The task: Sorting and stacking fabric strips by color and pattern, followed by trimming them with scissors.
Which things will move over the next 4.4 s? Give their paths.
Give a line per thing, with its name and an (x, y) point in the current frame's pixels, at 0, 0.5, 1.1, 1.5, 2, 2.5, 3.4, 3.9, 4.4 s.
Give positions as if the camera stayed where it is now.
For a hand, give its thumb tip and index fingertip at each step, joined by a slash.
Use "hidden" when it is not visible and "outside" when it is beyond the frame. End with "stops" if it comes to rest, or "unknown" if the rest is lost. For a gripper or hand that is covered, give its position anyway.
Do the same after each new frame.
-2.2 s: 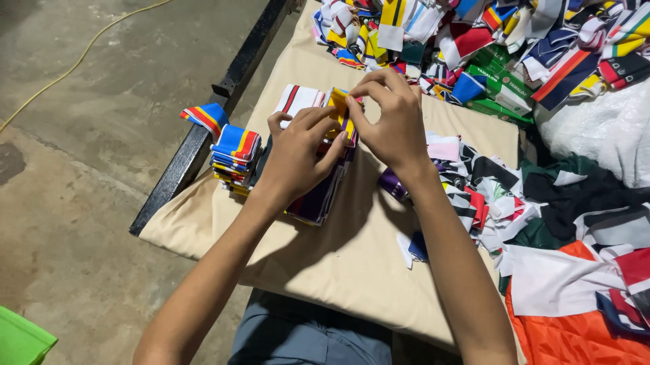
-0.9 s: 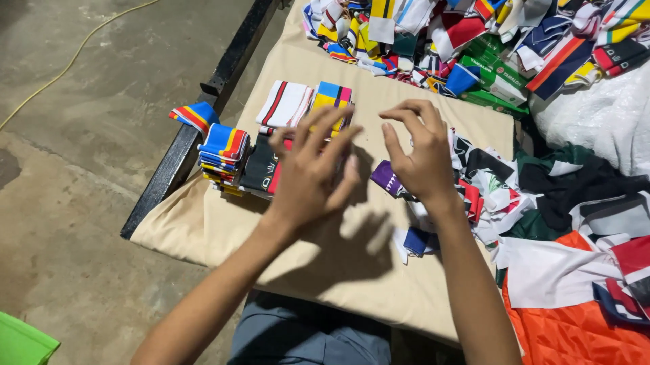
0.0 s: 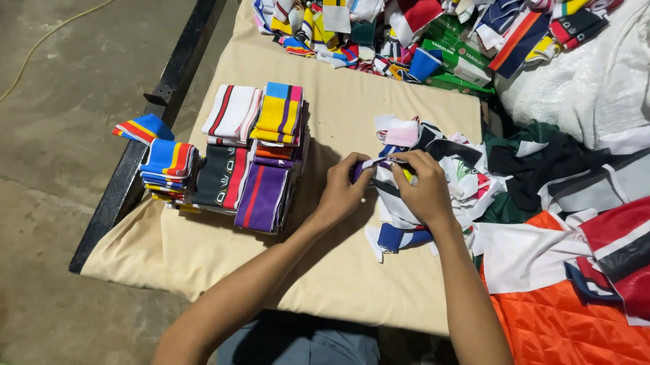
purple fabric strip with white triangles: (370, 168) (373, 170) (388, 150) (391, 156) (400, 163) (405, 151) (390, 176) (373, 174) (378, 168)
left hand: (373, 169)/(374, 162) (358, 151)/(375, 155) (375, 173)/(387, 147) (372, 166)/(386, 149) (381, 192)/(395, 168) (392, 184)/(393, 205) (382, 169)/(368, 144) (373, 162)/(364, 133) (377, 164)/(357, 135)
right hand: (393, 165)/(389, 157) (389, 167)/(395, 158) (390, 159)/(396, 169) (415, 155)/(404, 156) (425, 156)/(432, 134) (437, 166)/(434, 124) (402, 171)/(395, 150) (383, 182)/(381, 184) (392, 178)/(388, 175)

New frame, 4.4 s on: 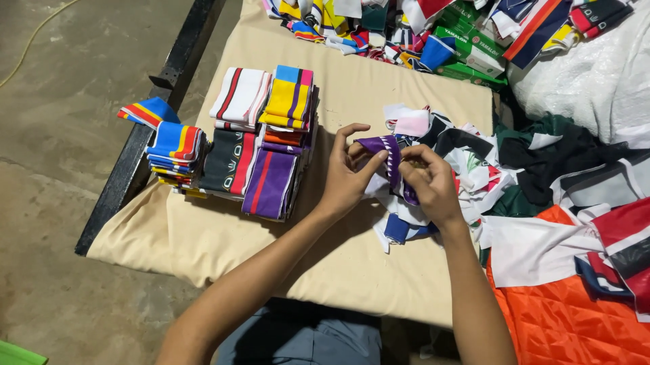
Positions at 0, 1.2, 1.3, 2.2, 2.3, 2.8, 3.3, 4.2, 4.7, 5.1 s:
purple fabric strip with white triangles: (389, 159) (404, 169) (407, 169) (418, 159) (418, 154) (378, 165) (380, 162) (395, 144) (385, 146) (384, 148)
left hand: (388, 155)/(368, 125) (396, 168)/(386, 136) (398, 168)/(395, 141) (412, 188)/(407, 165) (406, 174)/(401, 163) (369, 138)/(364, 147) (365, 140)/(361, 138) (387, 154)/(386, 151) (375, 155)/(366, 125) (370, 155)/(371, 127)
right hand: (402, 171)/(398, 167) (418, 175)/(419, 142) (419, 175)/(422, 140) (447, 167)/(438, 118) (438, 163)/(440, 116) (396, 165)/(411, 134) (394, 170)/(394, 189) (402, 161)/(411, 132) (394, 161)/(413, 143) (385, 169)/(381, 159)

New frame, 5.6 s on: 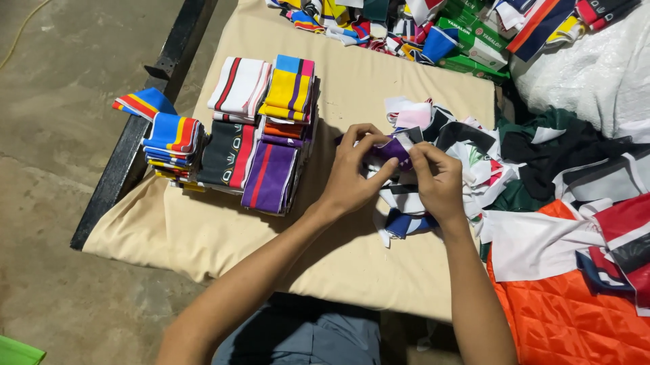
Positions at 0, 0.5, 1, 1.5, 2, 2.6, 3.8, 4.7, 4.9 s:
purple fabric strip with white triangles: (392, 152) (396, 152) (395, 154) (392, 152) (391, 163) (396, 175) (381, 175) (349, 169) (380, 176)
left hand: (396, 162)/(391, 143) (399, 155)/(386, 142) (397, 153)/(391, 135) (387, 156)/(386, 128) (394, 163)/(393, 156) (399, 174)/(404, 143) (400, 191)/(401, 168) (396, 189)/(399, 171) (406, 181)/(401, 164)
right hand: (413, 144)/(399, 159) (420, 141)/(409, 149) (416, 142)/(409, 142) (404, 156)/(408, 152) (404, 163)/(407, 160) (413, 173)/(413, 170) (429, 145)/(452, 128) (427, 216)/(425, 207) (436, 196)/(444, 186)

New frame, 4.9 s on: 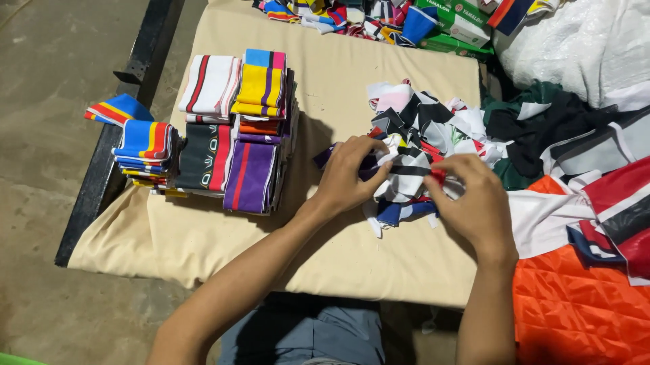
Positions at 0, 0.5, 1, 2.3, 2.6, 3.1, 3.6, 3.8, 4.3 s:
purple fabric strip with white triangles: (366, 164) (375, 157) (372, 158) (366, 146) (369, 147) (340, 161) (372, 160) (335, 161) (338, 162)
thread snips with black blades: hidden hidden hidden (496, 149) hidden hidden hidden hidden (447, 169)
small white fabric scrap: hidden hidden hidden (468, 140) (436, 157) (435, 170) (426, 158) (420, 158) (427, 166)
left hand: (392, 167)/(387, 149) (384, 168)/(388, 142) (385, 165)/(387, 141) (377, 140)/(369, 120) (369, 137)/(373, 121) (409, 179)/(404, 150) (404, 171)/(391, 140) (404, 168)/(400, 150) (414, 177)/(406, 157)
right hand: (424, 179)/(431, 168) (411, 154)/(428, 131) (415, 150)/(450, 140) (470, 150)/(498, 144) (430, 167)/(457, 141) (441, 173)/(449, 148) (438, 179)/(456, 147) (428, 176)/(439, 152) (432, 176)/(436, 155)

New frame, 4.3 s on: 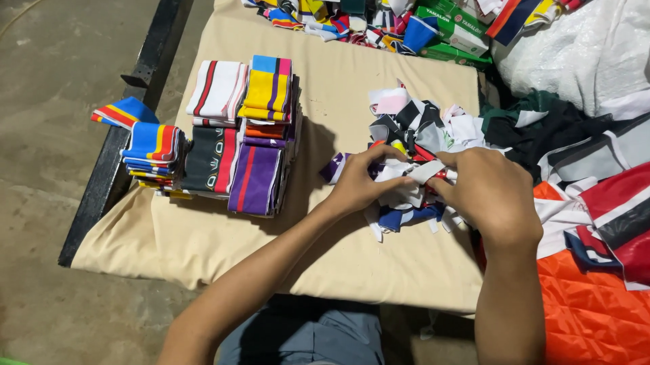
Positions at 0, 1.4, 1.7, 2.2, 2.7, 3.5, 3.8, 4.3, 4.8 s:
purple fabric strip with white triangles: (338, 167) (365, 160) (369, 164) (368, 181) (365, 185) (365, 181) stops
thread snips with black blades: (445, 174) (451, 114) (417, 119) (377, 120) (380, 126) (376, 124) (377, 131) (374, 123) (364, 117)
small white fabric scrap: (426, 171) (423, 140) (403, 154) (379, 143) (385, 149) (398, 137) (399, 140) (399, 138) (389, 146)
left hand: (412, 182)/(405, 163) (384, 153)/(381, 130) (392, 154)/(390, 144) (377, 139)/(376, 132) (368, 140)/(379, 137) (371, 141)/(374, 125) (374, 148)/(379, 133) (368, 146)/(376, 128) (357, 136)/(359, 119)
right hand: (431, 181)/(434, 161) (440, 130)/(426, 115) (413, 136)/(400, 125) (380, 152)/(385, 133) (399, 138)/(398, 137) (403, 137)/(409, 126) (409, 137)/(417, 123) (413, 139)/(417, 128) (386, 153)/(389, 147)

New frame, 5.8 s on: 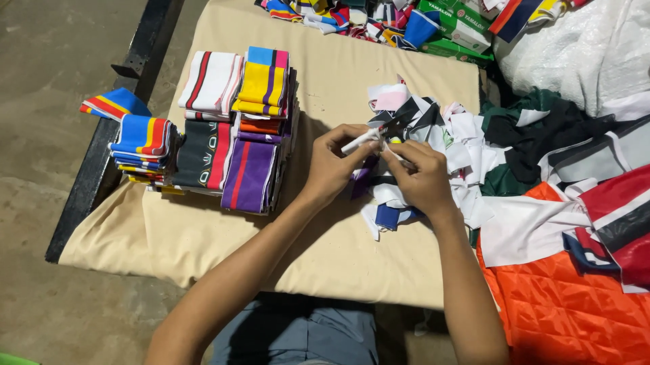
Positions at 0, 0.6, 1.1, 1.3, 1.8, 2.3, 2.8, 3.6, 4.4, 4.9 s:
thread snips with black blades: (381, 132) (377, 127) (382, 129) (382, 130) (383, 129) (380, 128) (370, 122) (390, 149) (385, 135) (379, 135)
small white fabric scrap: (394, 152) (395, 164) (404, 140) (405, 142) (393, 145) (395, 142) (441, 135) hidden hidden hidden
left hand: (379, 144)/(374, 134) (367, 138)/(366, 116) (373, 139)/(374, 130) (375, 138)/(376, 128) (372, 139)/(376, 127) (371, 140)/(376, 124) (364, 137)/(366, 119) (377, 156)/(377, 148) (378, 144)/(375, 137) (377, 145)/(372, 136)
right hand: (384, 151)/(382, 152) (374, 165)/(380, 168) (409, 140)/(398, 141) (401, 140)/(400, 144) (392, 142)/(395, 135) (401, 139)/(400, 135) (446, 138)/(439, 129) (402, 145)/(397, 137) (395, 136)/(395, 134) (387, 137)/(384, 137)

